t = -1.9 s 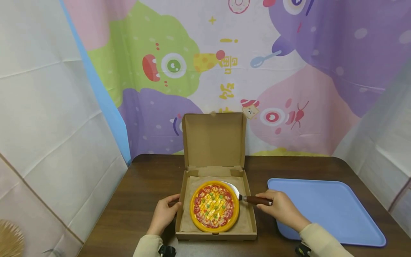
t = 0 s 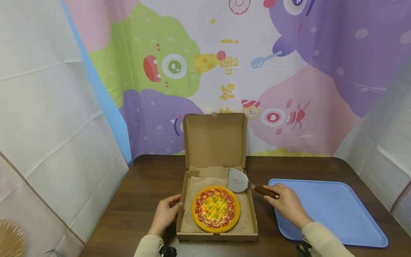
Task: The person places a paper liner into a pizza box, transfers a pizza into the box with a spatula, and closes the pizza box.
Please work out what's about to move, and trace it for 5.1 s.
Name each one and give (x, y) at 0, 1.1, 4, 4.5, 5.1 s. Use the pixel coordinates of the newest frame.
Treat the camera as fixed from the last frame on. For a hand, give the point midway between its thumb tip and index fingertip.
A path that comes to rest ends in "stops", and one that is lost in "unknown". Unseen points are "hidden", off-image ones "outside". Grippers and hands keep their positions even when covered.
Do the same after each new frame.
metal spatula with wooden handle: (250, 186) (280, 177) hidden hidden (349, 220)
right hand: (259, 188) (290, 182) unknown

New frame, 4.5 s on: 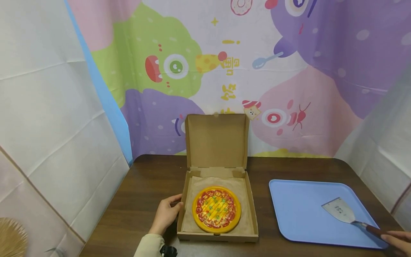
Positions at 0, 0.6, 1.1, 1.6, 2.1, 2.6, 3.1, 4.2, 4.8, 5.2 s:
left hand: (183, 195) (182, 194) (179, 178) (177, 159) unknown

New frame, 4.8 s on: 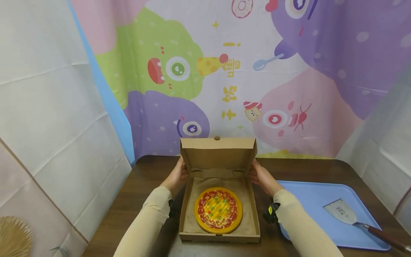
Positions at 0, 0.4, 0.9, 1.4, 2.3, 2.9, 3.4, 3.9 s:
cardboard pizza box: (218, 180) (219, 183) (219, 186) (219, 189) (219, 197) (219, 199) stops
left hand: (184, 159) (185, 162) (185, 165) (185, 170) (182, 178) (184, 188) (186, 194) (187, 199)
right hand: (248, 160) (249, 164) (246, 164) (247, 171) (251, 177) (249, 187) (248, 194) (247, 201)

